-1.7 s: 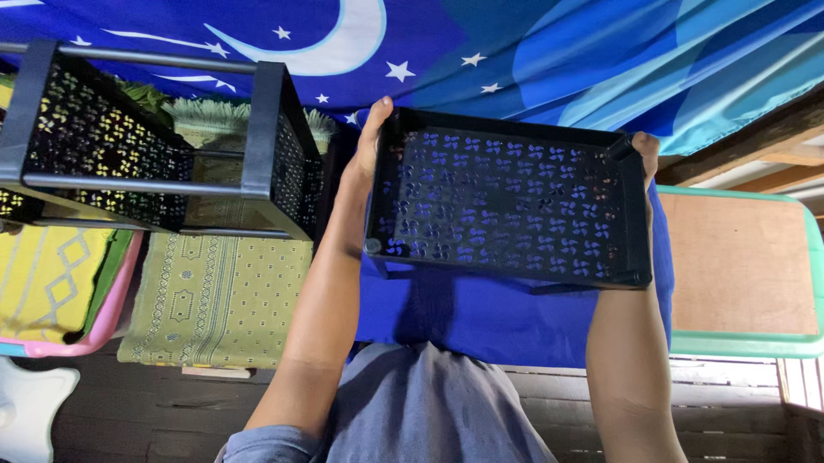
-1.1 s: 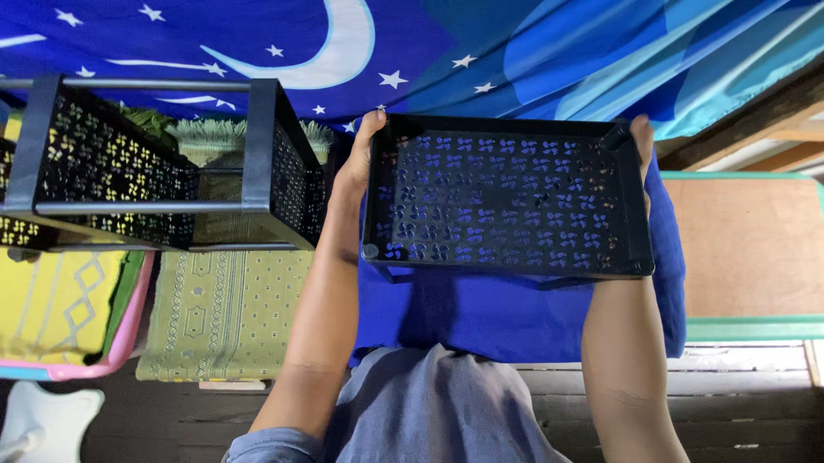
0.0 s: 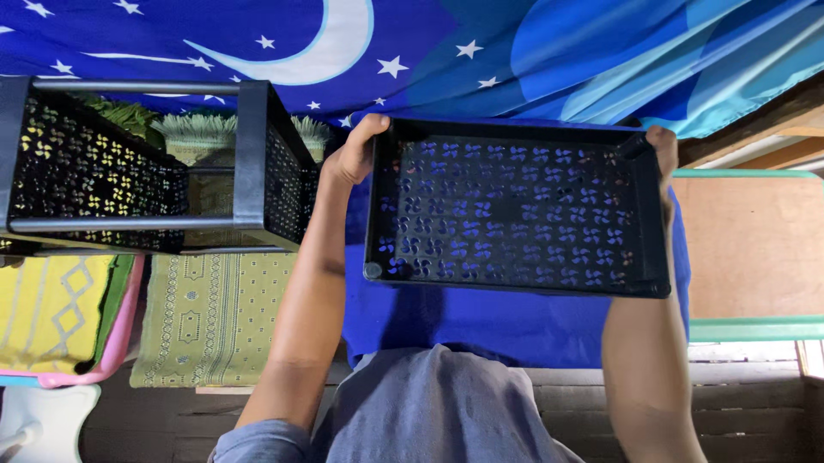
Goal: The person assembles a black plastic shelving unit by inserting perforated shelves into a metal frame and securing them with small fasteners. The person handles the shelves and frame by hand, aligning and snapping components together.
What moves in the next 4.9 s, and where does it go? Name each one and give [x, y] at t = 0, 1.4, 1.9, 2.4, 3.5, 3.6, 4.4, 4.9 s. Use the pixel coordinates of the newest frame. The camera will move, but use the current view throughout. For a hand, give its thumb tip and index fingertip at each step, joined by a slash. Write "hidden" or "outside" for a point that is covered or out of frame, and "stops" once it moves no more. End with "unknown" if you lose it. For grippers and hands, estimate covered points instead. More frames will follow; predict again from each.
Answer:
black perforated shelf with four poles: [515, 208] [511, 202] [509, 197] [510, 195] [510, 202] [509, 202] [517, 191] [531, 192]
left hand: [384, 113]/[411, 132] [370, 100]/[398, 96] [372, 108]/[401, 115] [363, 101]/[399, 106] [376, 109]/[393, 116] [369, 116]/[389, 102] [400, 233]/[390, 174] [493, 262]/[462, 200]
right hand: [656, 125]/[636, 108] [651, 128]/[623, 110] [645, 125]/[623, 101] [645, 118]/[626, 97] [656, 119]/[638, 94] [670, 122]/[630, 98] [644, 243]/[643, 205] [500, 282]/[516, 227]

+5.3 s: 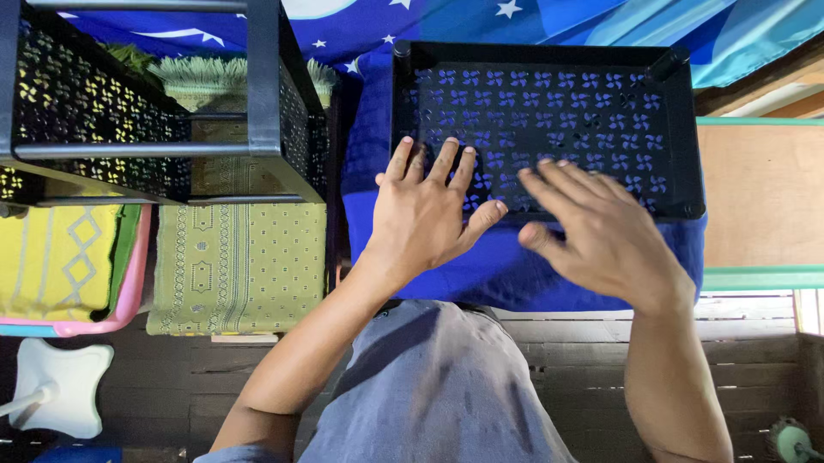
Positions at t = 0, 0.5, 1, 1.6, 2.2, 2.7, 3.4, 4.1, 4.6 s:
black perforated shelf with four poles: [543, 130] [527, 131] [513, 122] [525, 142] [506, 123] [496, 101] [503, 99] [508, 180] [504, 170]
left hand: [502, 207]/[468, 148] [437, 220]/[405, 161] [393, 204]/[358, 158] [373, 182]/[353, 125] [367, 143]/[362, 102] [388, 128]/[370, 91] [392, 123]/[380, 109] [417, 190]/[408, 189] [413, 177]/[405, 176]
right hand: [517, 231]/[530, 171] [670, 216]/[722, 176] [631, 195]/[687, 165] [651, 197]/[714, 137] [676, 143]/[660, 99] [620, 126]/[612, 100] [583, 116]/[584, 103] [600, 193]/[594, 206] [591, 185]/[586, 195]

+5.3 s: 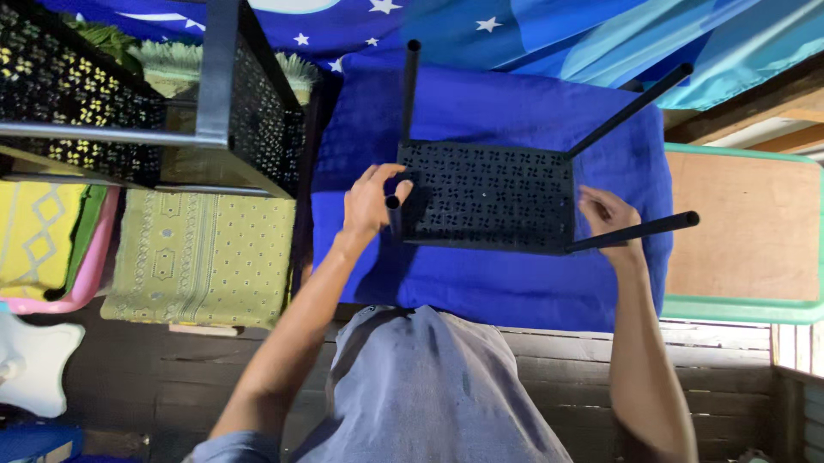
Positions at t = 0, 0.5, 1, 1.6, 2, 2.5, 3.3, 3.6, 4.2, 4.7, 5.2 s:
left hand: [405, 185]/[398, 170] [433, 208]/[439, 171] [442, 218]/[452, 159] [455, 204]/[456, 140] [453, 222]/[472, 160] [456, 220]/[472, 158] [368, 244]/[363, 234] [477, 270]/[473, 236] [477, 218]/[449, 166] [480, 216]/[455, 165] [481, 191]/[463, 150]
right hand: [582, 200]/[583, 188] [511, 213]/[509, 172] [493, 220]/[494, 164] [487, 213]/[495, 151] [490, 214]/[491, 151] [486, 212]/[485, 152] [585, 266]/[575, 244] [510, 251]/[519, 226] [500, 206]/[542, 178] [495, 204]/[539, 174] [490, 196]/[522, 160]

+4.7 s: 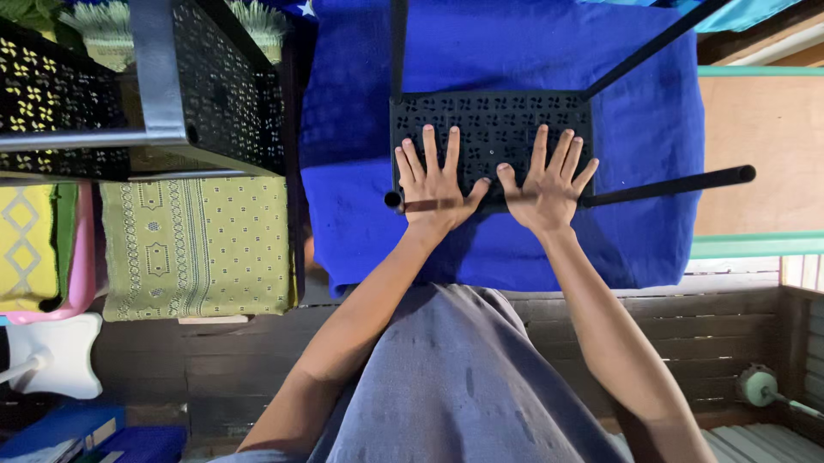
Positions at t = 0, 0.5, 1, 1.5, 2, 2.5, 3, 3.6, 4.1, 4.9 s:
left hand: [484, 181]/[451, 127] [483, 152]/[459, 107] [486, 150]/[456, 104] [489, 149]/[453, 98] [486, 144]/[454, 95] [495, 146]/[461, 94] [498, 144]/[464, 94] [484, 199]/[469, 154] [427, 276]/[416, 249] [245, 266]/[219, 246]
right hand: [500, 165]/[547, 126] [494, 156]/[527, 111] [495, 152]/[538, 112] [519, 146]/[555, 107] [509, 145]/[546, 100] [505, 151]/[539, 101] [505, 161]/[538, 116] [501, 148]/[536, 103] [532, 140]/[543, 121] [305, 254]/[310, 232]

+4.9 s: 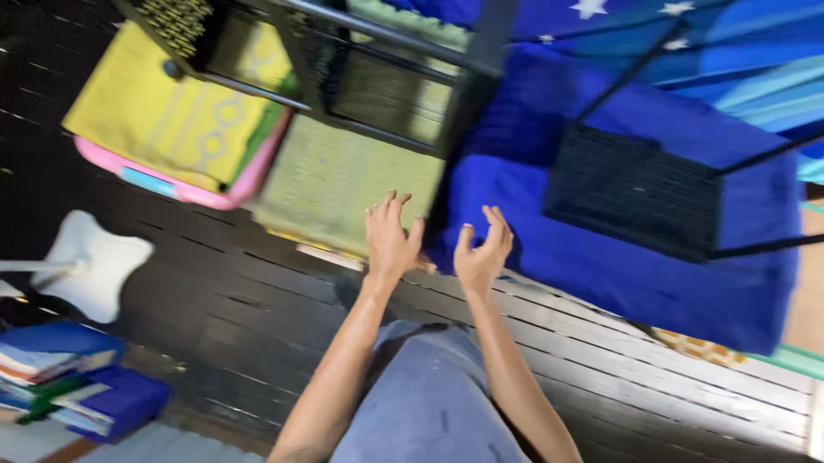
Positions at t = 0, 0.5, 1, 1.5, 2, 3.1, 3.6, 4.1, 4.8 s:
black three-tier wheeled rack: [309, 51] [309, 51] [309, 51] [309, 51] [310, 8] [311, 15] [307, 16] [306, 23] outside
left hand: [418, 218]/[405, 195] [306, 188]/[292, 166] [273, 142]/[244, 108] [248, 62]/[234, 45] [243, 30]/[252, 27] [247, 39]/[253, 31] [247, 38]/[259, 35] [155, 32]/[115, 25] [150, 23]/[143, 10]
right hand: [469, 226]/[486, 209] [356, 213]/[363, 191] [356, 170]/[372, 147] [323, 101]/[349, 79] [291, 42]/[301, 31] [255, 39]/[275, 39] [253, 41]/[264, 40] [247, 61]/[255, 59] [212, 5]/outside

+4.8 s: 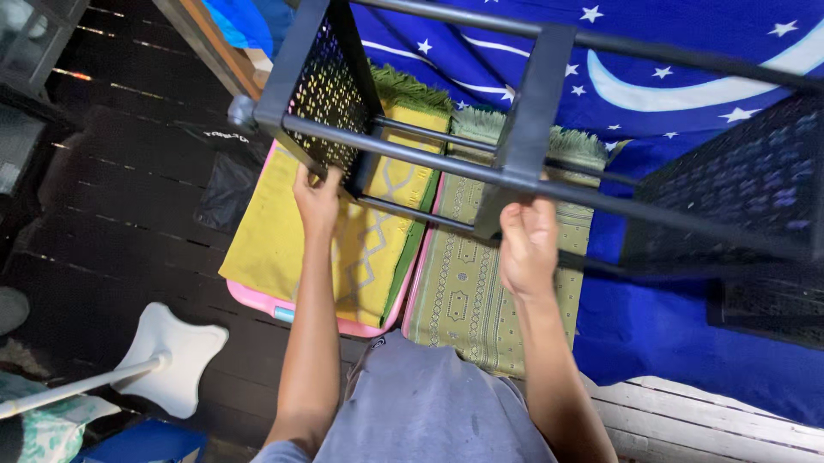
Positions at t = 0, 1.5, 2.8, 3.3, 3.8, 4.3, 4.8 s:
black three-tier wheeled rack: [525, 135] [585, 165] [582, 164] [606, 170] [622, 191] [614, 165] [606, 174]
left hand: [338, 166]/[326, 152] [472, 238]/[478, 230] [448, 215]/[423, 189] [456, 224]/[442, 205] [467, 235]/[450, 206] [471, 240]/[448, 212] [456, 251]/[446, 213]
right hand: [507, 204]/[527, 166] [579, 268]/[583, 248] [571, 282]/[588, 281] [575, 290]/[583, 274] [593, 278]/[599, 263] [598, 268]/[600, 253] [586, 279]/[581, 287]

